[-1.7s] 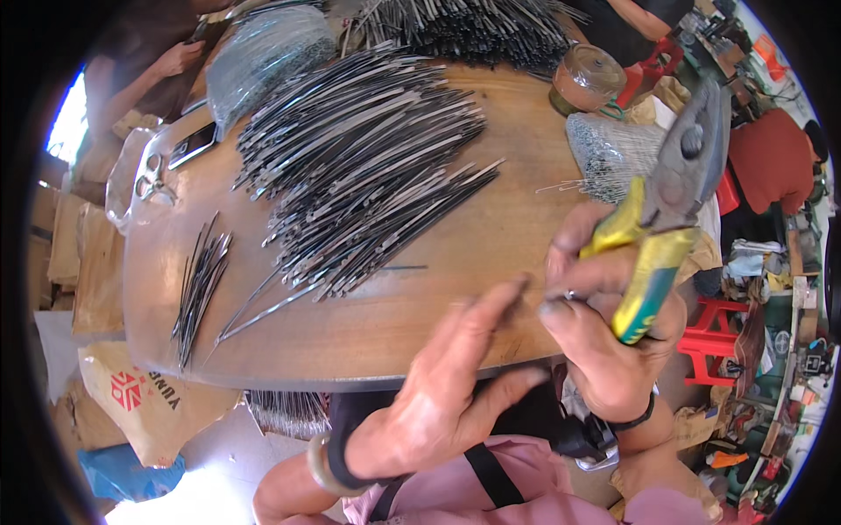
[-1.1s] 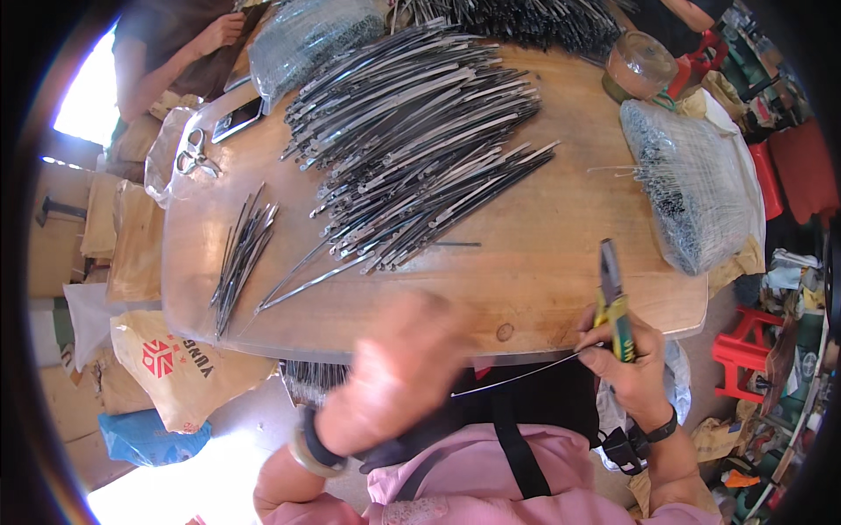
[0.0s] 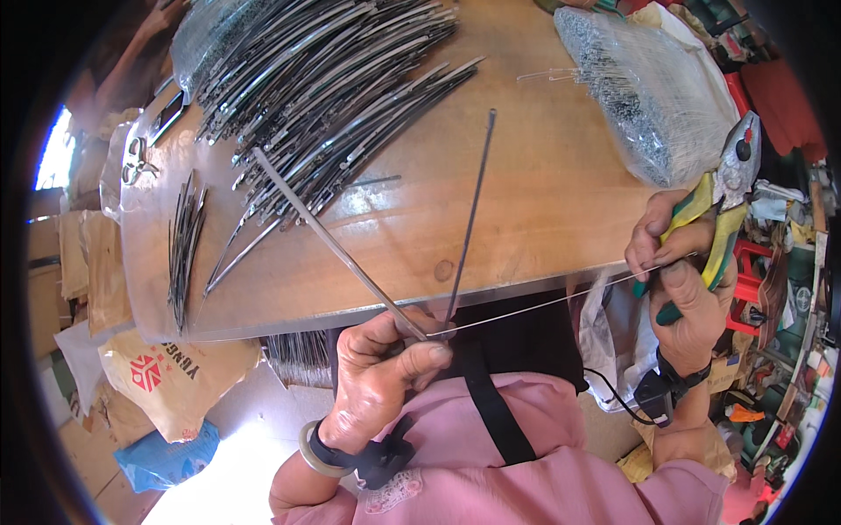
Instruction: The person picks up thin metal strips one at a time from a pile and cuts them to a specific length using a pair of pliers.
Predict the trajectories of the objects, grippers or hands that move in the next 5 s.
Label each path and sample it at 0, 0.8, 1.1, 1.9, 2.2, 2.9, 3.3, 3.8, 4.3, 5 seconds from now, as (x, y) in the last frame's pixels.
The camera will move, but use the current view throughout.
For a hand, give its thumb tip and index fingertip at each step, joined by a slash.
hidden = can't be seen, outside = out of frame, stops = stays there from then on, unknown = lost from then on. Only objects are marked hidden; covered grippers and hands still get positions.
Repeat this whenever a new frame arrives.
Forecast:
yellow and green pliers: (716, 210) (503, 258) (461, 274) (444, 342) (536, 331) (470, 325) (430, 313) (520, 279) (505, 271) (619, 39)
hinged dark metal strip: (361, 276) (420, 278) (415, 287) (445, 278) (498, 369) (434, 335) (300, 299) (186, 278) hidden hidden
thin silver wire: (539, 306) (475, 316) (463, 323) (423, 386) hidden hidden hidden hidden hidden hidden
left hand: (444, 351)/(442, 331) (443, 363)/(442, 361) (440, 367)/(440, 362) (449, 358)/(459, 347) (447, 340)/(440, 330) (405, 319)/(397, 316) (351, 274)/(369, 272) (192, 294)/(201, 281) (201, 287)/(195, 273) (248, 208)/(251, 195)
right hand: (677, 285)/(659, 254) (536, 297)/(534, 265) (505, 298)/(496, 275) (496, 342)/(495, 323) (526, 370)/(530, 340) (487, 373)/(484, 329) (434, 364)/(434, 330) (495, 328)/(503, 314) (486, 318)/(495, 307) (611, 95)/(609, 76)

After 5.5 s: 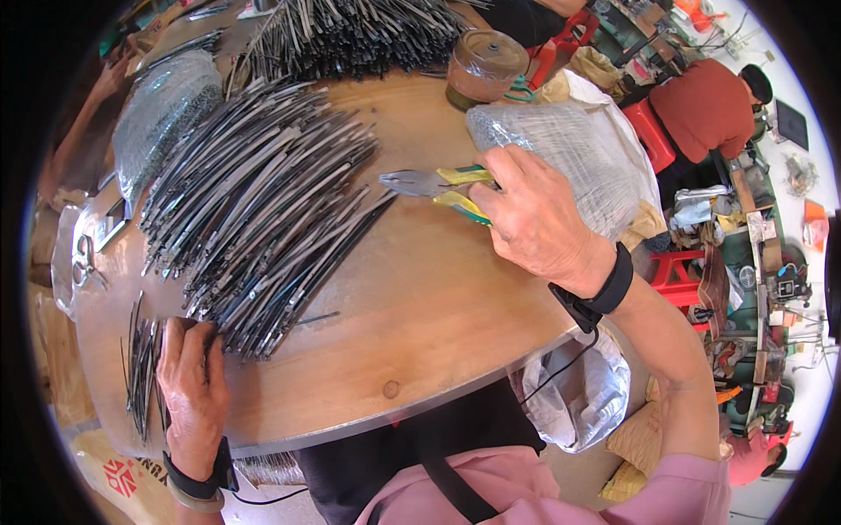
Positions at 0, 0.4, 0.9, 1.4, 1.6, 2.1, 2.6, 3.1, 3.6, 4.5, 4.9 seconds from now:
yellow and green pliers: (443, 188) (419, 188) (647, 229) (605, 311) (597, 318) (545, 320) (459, 382) (423, 397) (477, 391) (447, 354) (440, 173)
hinged dark metal strip: hidden hidden hidden (232, 387) (339, 365) (328, 376) (358, 375) (329, 404) (375, 393) (252, 423) hidden
thin silver wire: hidden hidden (536, 285) (501, 353) (490, 374) (466, 414) (430, 422) (395, 458) hidden hidden hidden
left hand: (211, 343)/(208, 328) (221, 355)/(214, 340) (209, 352)/(211, 348) (270, 492)/(256, 407) (388, 472)/(402, 426) (404, 444)/(401, 422) (409, 454)/(407, 450) (374, 470)/(392, 445) (393, 429)/(405, 431) (260, 460)/(257, 454) (247, 420)/(234, 399)
right hand: (492, 210)/(488, 201) (465, 201)/(459, 192) (602, 280)/(593, 256) (606, 338)/(603, 335) (611, 359)/(601, 358) (542, 369)/(537, 357) (487, 402)/(478, 377) (467, 405)/(455, 391) (481, 410)/(491, 396) (465, 394)/(454, 353) (496, 201)/(479, 178)

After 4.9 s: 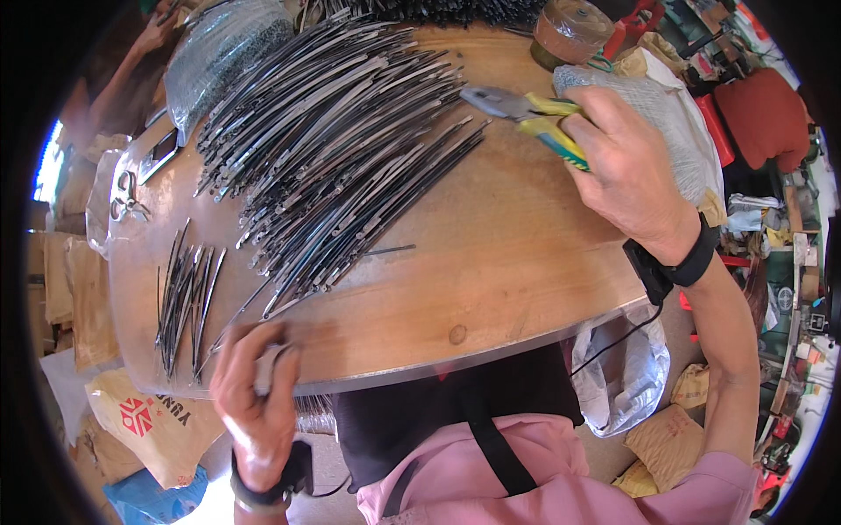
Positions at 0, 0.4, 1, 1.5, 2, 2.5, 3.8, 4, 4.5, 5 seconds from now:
yellow and green pliers: (530, 115) (737, 248) (701, 269) (549, 336) (494, 354) (464, 387) (519, 379) (492, 394) (560, 206) (702, 141)
hinged dark metal strip: hidden hidden (384, 338) (392, 340) (404, 341) (447, 329) (521, 419) (514, 425) (236, 369) hidden
thin silver wire: hidden (649, 262) (560, 355) (502, 376) (481, 397) (445, 432) hidden hidden hidden hidden
hinged dark metal strip: hidden hidden (389, 256) (389, 256) (389, 256) (389, 256) (389, 256) (389, 256) (389, 256) (400, 275)
left hand: (289, 355)/(278, 330) (338, 260)/(334, 252) (467, 408)/(470, 379) (461, 415)/(464, 414) (448, 423)/(460, 400) (459, 386)/(475, 384) (447, 402)/(433, 394) (440, 406)/(428, 403) (256, 377)/(240, 366) (336, 332)/(333, 323)
right hand: (582, 151)/(569, 125) (675, 278)/(683, 260) (671, 321)/(660, 299) (558, 358)/(562, 336) (549, 370)/(539, 351) (520, 386)/(516, 373) (530, 415)/(517, 383) (522, 427)/(512, 395) (588, 241)/(566, 204) (662, 164)/(673, 139)

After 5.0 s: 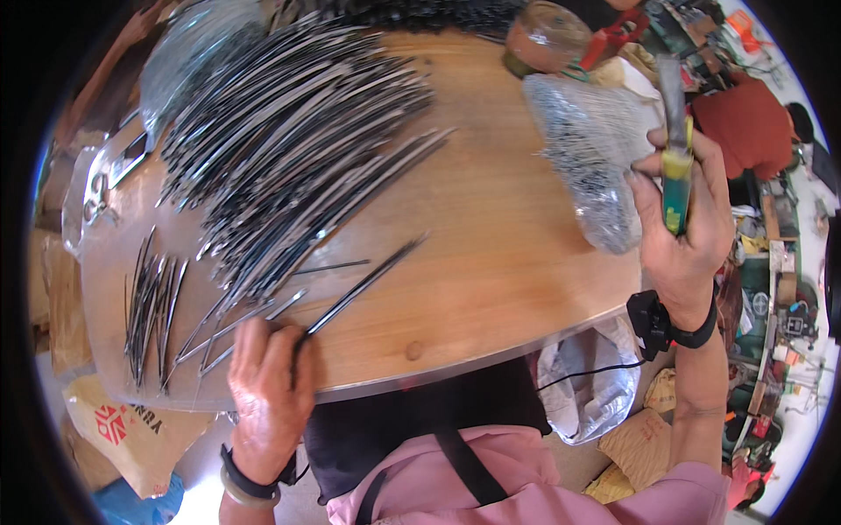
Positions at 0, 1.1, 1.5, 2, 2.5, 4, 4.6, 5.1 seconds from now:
yellow and green pliers: (677, 155) (620, 296) (619, 285) (434, 362) (418, 438) (554, 145) (591, 153) (655, 261)
hinged dark metal strip: (357, 289) (314, 359) (328, 337) (386, 341) (430, 359) hidden hidden hidden
thin silver wire: hidden (499, 389) (474, 379) (433, 405) (392, 489) hidden hidden hidden
left hand: (297, 345)/(293, 336) (419, 431)/(419, 410) (402, 419)/(400, 406) (417, 436)/(416, 434) (418, 443)/(431, 423) (194, 351)/(174, 326) (266, 302)/(262, 287) (300, 362)/(298, 351)
right hand: (633, 178)/(646, 152) (584, 357)/(580, 337) (552, 360)/(558, 338) (487, 382)/(478, 362) (477, 433)/(463, 419) (584, 181)/(575, 151) (602, 188)/(610, 166) (627, 296)/(619, 283)

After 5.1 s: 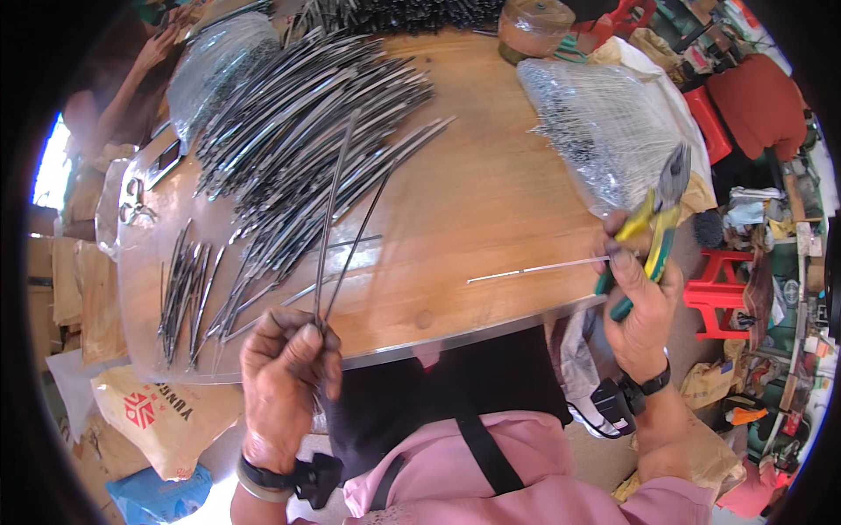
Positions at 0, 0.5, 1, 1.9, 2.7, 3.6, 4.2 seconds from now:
yellow and green pliers: (653, 223) (626, 279) (615, 246) (571, 264) (421, 347) (484, 372) (459, 327)
hinged dark metal strip: (328, 223) (334, 289) (355, 291) (359, 300) (389, 301) (357, 381) (440, 403)
thin silver wire: (539, 269) (515, 309) (489, 349) (473, 350) (403, 403) hidden hidden
left hand: (312, 327)/(311, 319) (396, 403)/(404, 365) (415, 390)/(409, 382) (415, 401)/(414, 389) (386, 411)/(396, 376) (398, 389)/(407, 389) (439, 399)/(443, 403)
right hand: (626, 260)/(619, 249) (640, 315)/(627, 314) (582, 312)/(579, 297) (533, 322)/(546, 303) (484, 360)/(470, 341) (478, 417)/(478, 381) (454, 397)/(446, 382)

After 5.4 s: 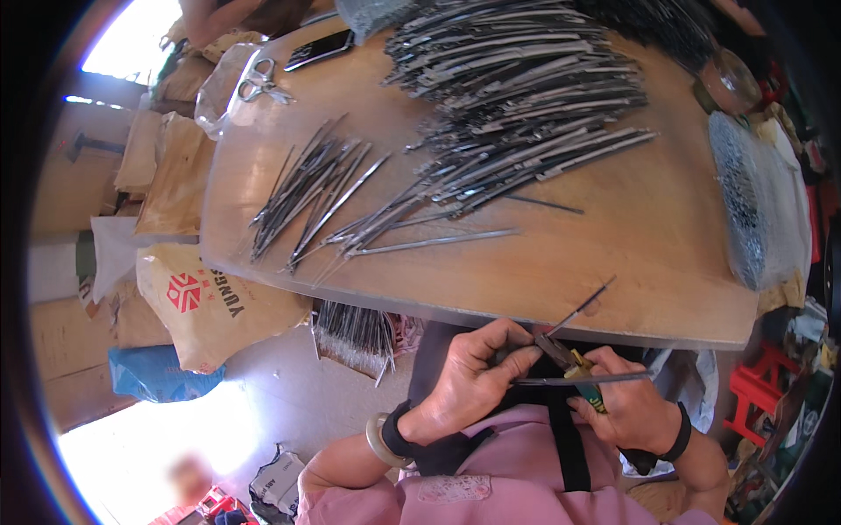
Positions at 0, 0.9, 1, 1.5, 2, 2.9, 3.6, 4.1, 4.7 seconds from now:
yellow and green pliers: (574, 370) (632, 308) (626, 304) (804, 227) (766, 169) (760, 312) (679, 325) (608, 339) (662, 365)
hinged dark metal strip: hidden (381, 209) (371, 208) hidden hidden (575, 250) (525, 265) (535, 274) (611, 361)
thin silver wire: hidden hidden hidden hidden hidden hidden (620, 353) (560, 389) hidden
left hand: (535, 352)/(535, 350) (337, 235)/(338, 216) (327, 234)/(327, 210) (435, 220)/(440, 209) (442, 228)/(449, 207) (602, 349)/(605, 313) (564, 378)/(562, 371) (552, 370)/(569, 357) (589, 359)/(588, 354)
right hand: (575, 412)/(586, 383) (605, 347)/(616, 333) (603, 347)/(615, 331) (771, 258)/(769, 249) (763, 205)/(768, 190) (754, 360)/(746, 349) (669, 353)/(679, 331) (645, 370)/(650, 344) (640, 399)/(656, 371)

